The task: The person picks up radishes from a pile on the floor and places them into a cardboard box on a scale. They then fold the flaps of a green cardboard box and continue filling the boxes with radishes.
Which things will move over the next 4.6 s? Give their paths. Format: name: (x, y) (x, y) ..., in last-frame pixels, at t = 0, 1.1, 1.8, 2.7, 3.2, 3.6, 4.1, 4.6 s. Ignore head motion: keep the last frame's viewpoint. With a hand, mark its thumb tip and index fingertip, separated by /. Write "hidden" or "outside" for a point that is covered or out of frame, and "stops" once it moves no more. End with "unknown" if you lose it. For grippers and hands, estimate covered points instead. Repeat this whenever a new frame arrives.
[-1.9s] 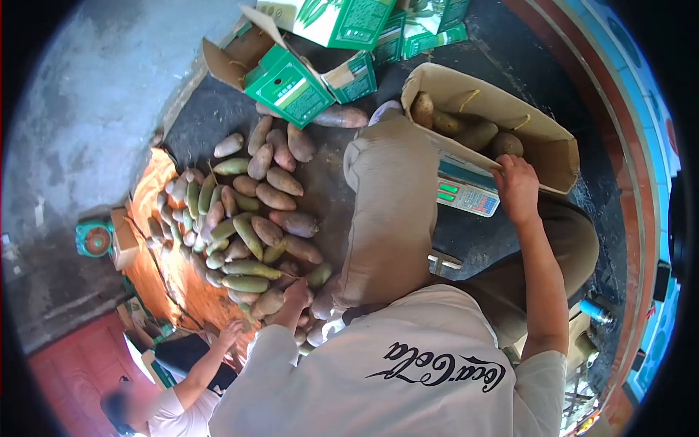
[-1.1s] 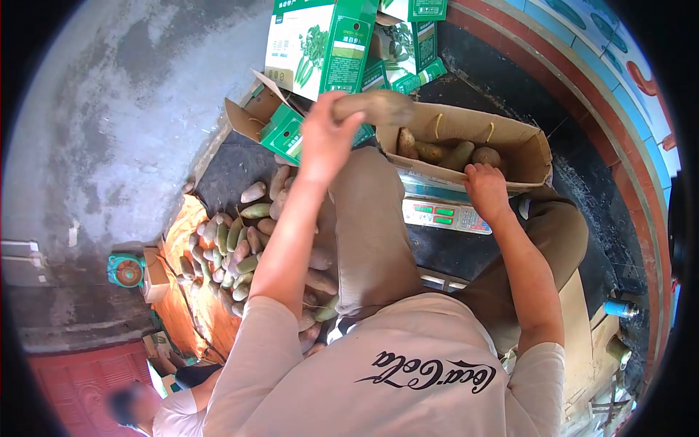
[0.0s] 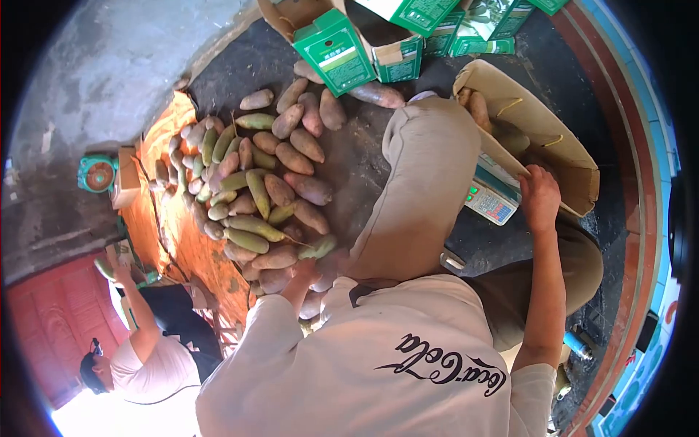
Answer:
green radish: (318, 248) (325, 244) (308, 253) (316, 129) (521, 108) (520, 159) stops
left hand: (317, 274)/(314, 262) (330, 254)/(324, 236) (342, 249)/(337, 241) (309, 145)/(289, 127) (537, 107)/(529, 80) (420, 58)/(416, 35) (274, 219)/(269, 213) (293, 256)/(288, 238)

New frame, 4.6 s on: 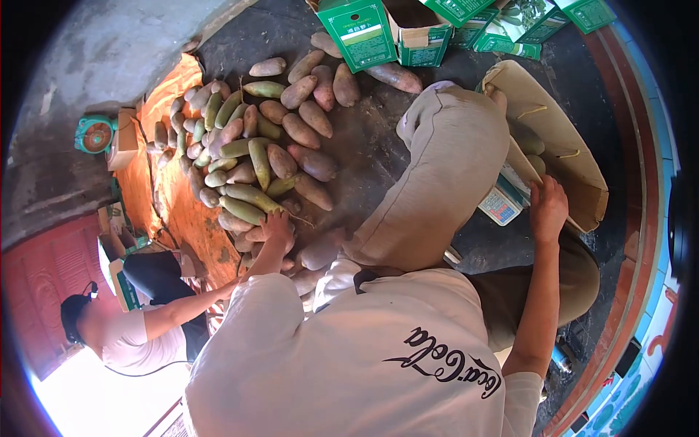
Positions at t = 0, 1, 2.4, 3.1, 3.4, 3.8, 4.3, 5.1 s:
long green radish with thin root: (252, 197) (252, 197) (265, 158) (335, 94) (500, 37) (574, 122) (534, 142) (534, 142)
left hand: (289, 231)/(286, 212) (285, 211)/(283, 207) (276, 177)/(273, 178) (255, 55)/(258, 72) outside (599, 43)/(604, 69) (549, 70)/(547, 72) (509, 148)/(516, 134)
right hand: (536, 184)/(544, 178) (533, 189)/(542, 189) (535, 189)/(542, 188) (536, 191)/(542, 189) (540, 192)/(541, 191) (541, 194)/(541, 191) (540, 194)/(542, 192) (586, 158)/(588, 153)

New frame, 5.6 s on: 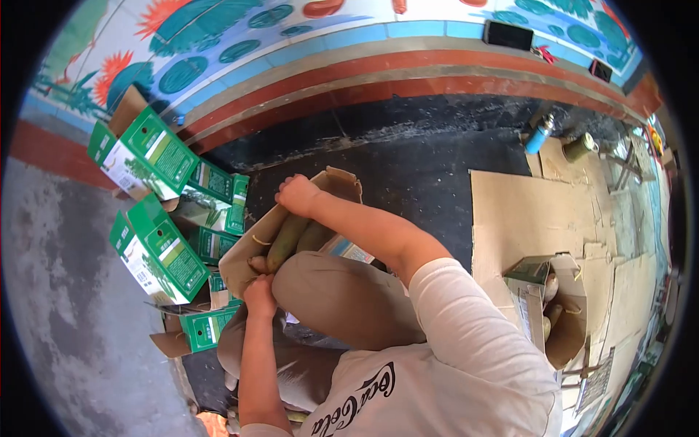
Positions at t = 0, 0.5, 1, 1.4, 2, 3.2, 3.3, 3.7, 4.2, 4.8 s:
cardboard box with yellow cord handles: (289, 232) (428, 195) (533, 224) (523, 232) (513, 237) stops
green and white box with open flaps: (200, 326) (200, 326) (200, 326) (200, 326) (200, 326) (191, 332) (189, 333) (188, 354) (126, 374) (244, 262)
left hand: (275, 284)/(275, 283) (365, 217)/(363, 211) (488, 228)/(486, 223) (237, 273)/(236, 265) (202, 314)/(196, 308) (205, 337)/(193, 336) (207, 339)/(201, 340) (187, 368)/(181, 367) (113, 394)/(104, 391) (216, 248)/(196, 256)
right hand: (288, 202)/(288, 201) (458, 170)/(458, 167) (554, 206)/(553, 204) (520, 189)/(517, 180) (373, 168)/(368, 161) (286, 235)/(282, 229) (285, 235)/(282, 228) (285, 237)/(282, 230) (278, 234)/(277, 224) (316, 158)/(318, 157)

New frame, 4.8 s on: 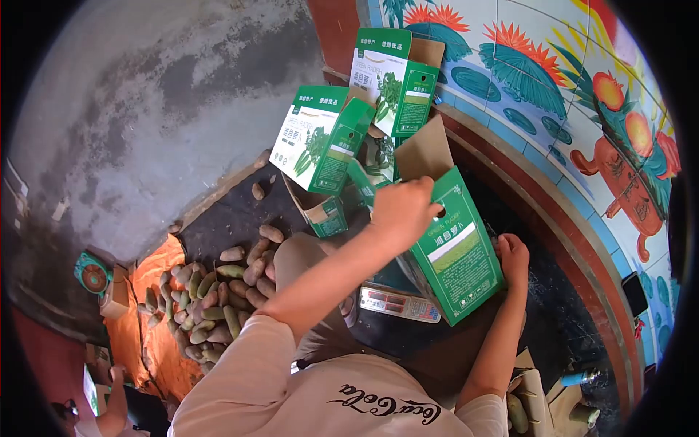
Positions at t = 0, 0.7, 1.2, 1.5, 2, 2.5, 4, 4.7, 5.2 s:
green and white box with open flaps: (437, 235) (398, 230) (415, 244) (416, 243) (413, 236) (412, 228) (418, 236) stops
left hand: (438, 209)/(425, 196) (478, 271)/(489, 254) (377, 249)/(377, 246) (384, 239)/(384, 240) (382, 229)/(382, 230) (385, 221)/(384, 223) (269, 285)/(268, 285) (294, 398)/(288, 378) (286, 369)/(269, 354)
right hand: (503, 237)/(501, 237) (469, 242)/(467, 239) (470, 247)/(481, 236) (473, 232)/(475, 232) (442, 263)/(442, 240) (455, 241)/(444, 229) (457, 242)/(457, 238) (487, 227)/(486, 229) (490, 230)/(488, 232)

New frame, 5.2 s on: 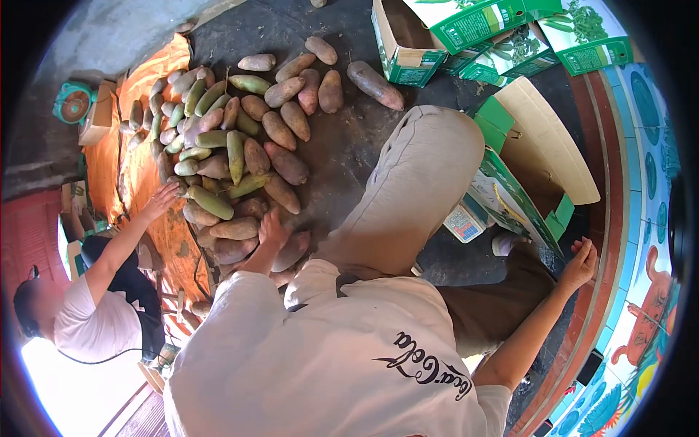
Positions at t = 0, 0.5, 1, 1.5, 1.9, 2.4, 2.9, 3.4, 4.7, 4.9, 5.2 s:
tapered brown radish: (282, 193) (282, 193) (292, 203) (294, 203) (361, 74) (515, 161) (513, 179) (510, 193) stops
brown radish: (284, 92) (284, 92) (284, 92) (284, 92) (284, 92) (284, 92) (284, 92) (285, 89) (284, 117) (280, 126) (287, 125)
left hand: (289, 230)/(274, 207) (284, 194)/(266, 174) (289, 205)/(271, 188) (301, 202)/(284, 181) (373, 102)/(337, 69) (536, 190)/(545, 156) (566, 177)/(581, 150) (308, 93)/(300, 85) (290, 123)/(286, 106) (284, 128)/(272, 118) (281, 120)/(270, 121)
right hand: (589, 242)/(584, 237) (587, 245)/(581, 243) (582, 233)/(577, 232) (558, 228)/(561, 226) (544, 237)/(548, 230) (544, 241)/(546, 234) (546, 233)/(548, 229) (547, 227)/(550, 222) (546, 220)/(549, 214) (545, 227)/(550, 220) (541, 235)/(549, 228)

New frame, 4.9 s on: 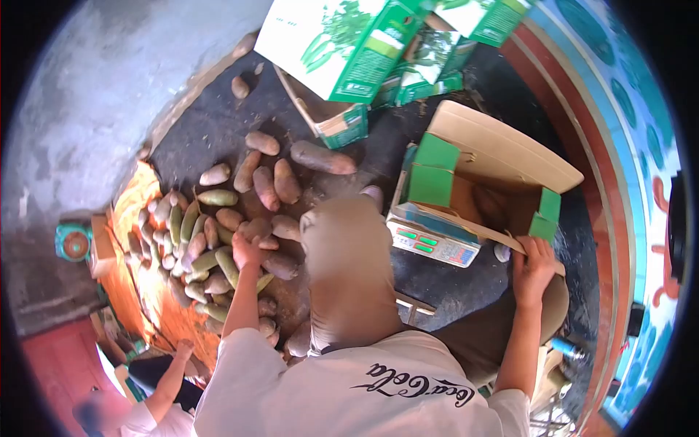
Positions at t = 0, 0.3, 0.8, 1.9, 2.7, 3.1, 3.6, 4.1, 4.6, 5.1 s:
brown radish: (256, 231) (262, 229) (330, 133) hidden hidden hidden hidden hidden (476, 217) (476, 217)
orange-brown radish: (286, 181) (286, 181) (286, 181) (286, 181) (286, 181) (286, 181) (286, 181) (293, 172) (304, 197) (314, 163)
left hand: (257, 238)/(243, 233) (250, 235)/(242, 237) (301, 163)/(292, 141) (436, 156)/(444, 128) (280, 249)/(278, 239) (289, 253)/(277, 237) (295, 206)/(276, 198) (309, 182)/(283, 181) (313, 204)/(302, 207) (314, 190)/(301, 164)
right hand: (520, 248)/(523, 241) (518, 259)/(523, 251) (516, 264)/(523, 263) (514, 261)/(521, 258) (515, 259)/(523, 258) (514, 250)/(517, 244) (514, 245)/(517, 239) (515, 237)/(518, 231) (516, 239)/(520, 230) (516, 258)/(523, 251)

